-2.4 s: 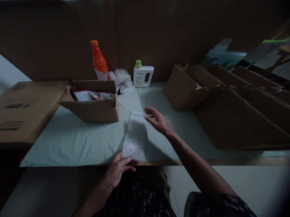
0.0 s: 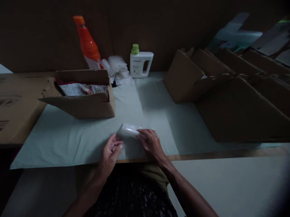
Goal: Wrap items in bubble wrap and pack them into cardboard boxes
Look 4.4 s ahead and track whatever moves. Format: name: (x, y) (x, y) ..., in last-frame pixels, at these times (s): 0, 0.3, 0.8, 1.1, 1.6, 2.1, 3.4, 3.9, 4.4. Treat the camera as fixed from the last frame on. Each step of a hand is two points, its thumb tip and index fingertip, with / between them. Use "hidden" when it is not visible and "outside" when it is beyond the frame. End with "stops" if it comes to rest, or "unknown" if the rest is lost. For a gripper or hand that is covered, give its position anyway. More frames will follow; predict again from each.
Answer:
bubble wrap strip: (130, 131) (129, 142) (130, 101) (86, 83) hidden hidden hidden hidden hidden
cardboard box with printed snack packets: (83, 95) (83, 95) (83, 97) (78, 95) (75, 94) (82, 95) (108, 85) (19, 92) (2, 80)
left hand: (122, 143)/(119, 133) (130, 146)/(129, 142) (76, 105)/(75, 94) (75, 114)/(81, 109) (73, 109)/(80, 103) (74, 99)/(76, 89) (87, 101)/(89, 91) (12, 109)/(14, 107) (29, 100)/(4, 97)
right hand: (138, 136)/(135, 133) (135, 148)/(136, 133) (135, 104)/(138, 104) (90, 81)/(94, 83) (88, 92)/(90, 93) (87, 93)/(90, 98) (124, 98)/(129, 98) (57, 90)/(63, 88) (39, 93)/(38, 82)

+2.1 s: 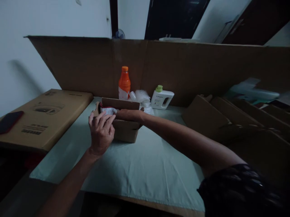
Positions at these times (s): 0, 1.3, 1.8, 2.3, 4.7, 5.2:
cardboard box with printed snack packets: (120, 122) (146, 117) (76, 109) (62, 96) (75, 91) (75, 91)
cardboard box with white carton: (208, 118) (208, 118) (208, 118) (208, 118) (208, 118) (206, 124)
left hand: (111, 123)/(116, 115) (121, 126)/(120, 116) (63, 121)/(61, 118) (68, 112)/(52, 107) unknown
right hand: (118, 118)/(118, 121) (152, 130)/(154, 129) (96, 111)/(99, 109) (77, 108)/(79, 100) (172, 137)/(171, 129) (215, 125)/(212, 124)

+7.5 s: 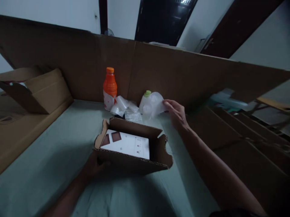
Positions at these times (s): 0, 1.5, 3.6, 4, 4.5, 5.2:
cardboard box with white carton: (131, 148) hidden (138, 132) stops
bubble wrap strip: (153, 105) (196, 145) hidden (204, 150) outside outside
bubble wrap strip: hidden (145, 116) (134, 101) stops
right hand: (162, 104)/(160, 103) (149, 119)/(149, 118) unknown

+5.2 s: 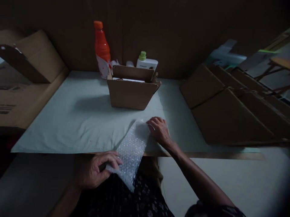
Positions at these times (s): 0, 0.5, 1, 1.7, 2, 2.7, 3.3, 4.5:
bubble wrap strip: (131, 151) (131, 136) (130, 131) (130, 126) (129, 128) (127, 128) (120, 130) (151, 71)
left hand: (113, 168)/(116, 169) (124, 153)/(126, 154) (122, 144)/(123, 136) (124, 141)/(126, 133) (122, 143)/(125, 137) (121, 137)/(123, 131) (122, 140)/(123, 133) (123, 115)/(126, 113)
right hand: (148, 124)/(144, 123) (146, 144)/(141, 135) (133, 161)/(130, 154) (134, 149)/(130, 144) (133, 144)/(129, 140) (132, 142)/(131, 134) (127, 139)/(126, 134) (158, 71)/(159, 70)

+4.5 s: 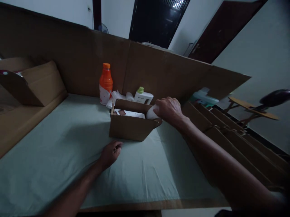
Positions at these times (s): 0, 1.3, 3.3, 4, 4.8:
cardboard box with white carton: (132, 121) (157, 124) outside stops
cardboard box with red packets: (231, 154) (231, 154) (231, 154) (231, 154) (191, 164)
left hand: (120, 149)/(123, 145) (136, 143)/(132, 126) unknown
right hand: (156, 110)/(156, 108) (163, 136)/(165, 132) (60, 139)/(51, 134) (177, 164)/(175, 157) (205, 185)/(200, 180)

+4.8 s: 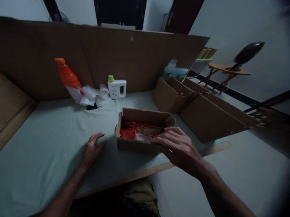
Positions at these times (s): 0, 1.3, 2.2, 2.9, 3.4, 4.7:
cardboard box with red packets: (144, 131) (140, 143) (127, 100) stops
bubble wrap strip: (104, 91) (104, 91) (104, 91) (104, 86) (91, 139) (96, 145)
left hand: (103, 141)/(103, 135) (114, 162)/(114, 150) (110, 117)/(109, 107) (98, 88)/(101, 86) (88, 160)/(100, 158) (84, 138)/(83, 129)
right hand: (159, 145)/(155, 143) (152, 154)/(154, 156) (136, 116)/(138, 112) (140, 118)/(142, 114) (138, 118)/(140, 113) (112, 168)/(102, 167)

